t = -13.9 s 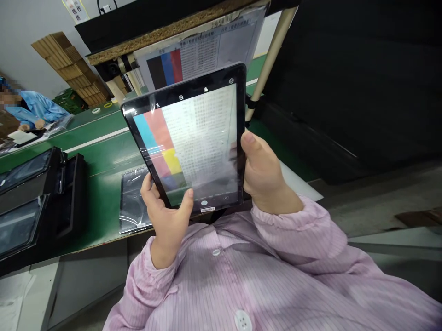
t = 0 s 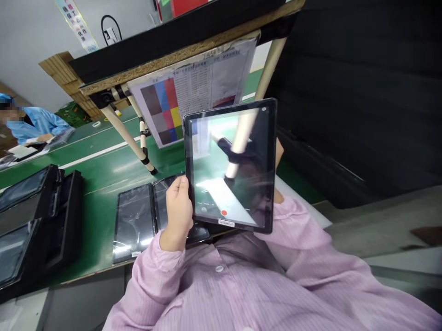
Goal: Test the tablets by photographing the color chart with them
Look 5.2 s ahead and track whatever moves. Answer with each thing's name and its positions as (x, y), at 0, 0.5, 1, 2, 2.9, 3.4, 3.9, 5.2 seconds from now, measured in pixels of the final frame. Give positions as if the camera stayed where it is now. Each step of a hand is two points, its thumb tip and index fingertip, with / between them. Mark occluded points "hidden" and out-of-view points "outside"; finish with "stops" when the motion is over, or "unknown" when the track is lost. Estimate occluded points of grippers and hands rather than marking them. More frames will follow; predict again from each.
black tablet: (230, 167) (213, 161) (182, 150) (204, 151) (192, 148) (189, 147) (190, 150) (188, 152)
left hand: (185, 175)/(194, 181) (174, 176)/(180, 188) (149, 177)/(157, 188) (206, 198)/(173, 173) (204, 203)/(157, 175) (207, 209)/(155, 186) (210, 214)/(155, 188) (213, 216)/(157, 193)

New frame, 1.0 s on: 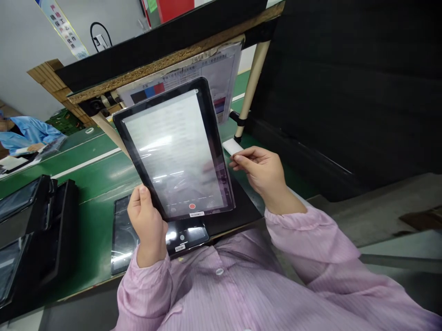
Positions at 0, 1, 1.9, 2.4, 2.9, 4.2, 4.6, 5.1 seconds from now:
black tablet: (176, 154) (198, 154) (185, 153) (182, 152) (183, 155) (181, 157) (192, 160) (190, 166)
left hand: (143, 184)/(152, 195) (202, 202)/(168, 178) (201, 207)/(151, 182) (204, 213)/(150, 193) (207, 217)/(150, 195) (210, 220)/(152, 200) (194, 230)/(155, 198) (194, 232)/(151, 199)
right hand: (232, 156)/(235, 157) (248, 166)/(241, 133) (239, 149)/(215, 157) (233, 159)/(221, 174) (234, 157)/(216, 167) (230, 160)/(238, 181) (238, 159)/(224, 168) (239, 162)/(219, 167)

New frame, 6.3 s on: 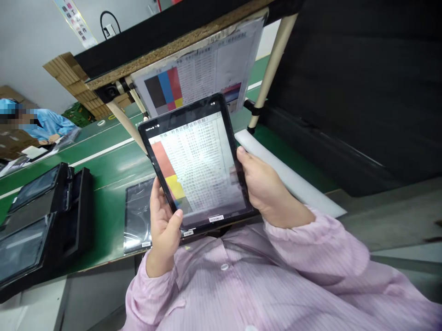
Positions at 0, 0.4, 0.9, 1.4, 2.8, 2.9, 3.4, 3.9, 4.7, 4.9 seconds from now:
black tablet: (197, 164) (199, 166) (205, 182) (201, 181) (245, 187) (243, 188) (232, 187) stops
left hand: (180, 206)/(156, 178) (177, 202)/(158, 176) (156, 166)/(157, 170) (158, 175)/(160, 162) (225, 197)/(213, 186) (233, 202)/(216, 187) (194, 215)/(199, 204) (177, 204)/(178, 194) (141, 217)/(141, 210) (146, 219)/(148, 210)
right hand: (233, 143)/(220, 156) (235, 145)/(222, 160) (237, 169)/(228, 183) (240, 166)/(227, 180) (275, 145)/(256, 145) (266, 147)/(252, 148) (241, 169)/(232, 168) (241, 183)/(230, 175) (207, 199)/(201, 195) (198, 200)/(194, 196)

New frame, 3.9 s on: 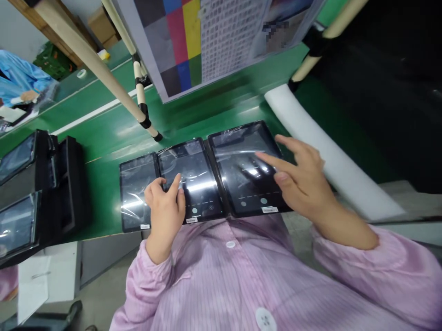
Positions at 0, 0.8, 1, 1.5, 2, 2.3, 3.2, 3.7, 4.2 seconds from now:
black tablet: (249, 169) (249, 169) (249, 169) (249, 169) (249, 169) (249, 169) (261, 169) (281, 146) (219, 124)
left hand: (179, 190)/(181, 176) (137, 202)/(138, 192) (143, 204)/(145, 193) (144, 200)/(142, 190) (127, 199)/(113, 193) (129, 198)/(113, 193) (239, 201)/(234, 189) (246, 196)/(205, 157) (230, 204)/(155, 186)
right hand: (273, 171)/(254, 157) (219, 188)/(210, 180) (206, 187)/(200, 180) (263, 176)/(252, 168) (289, 169)/(272, 164) (290, 169)/(275, 156) (308, 150)/(283, 136) (333, 176)/(367, 95) (377, 123)/(254, 121)

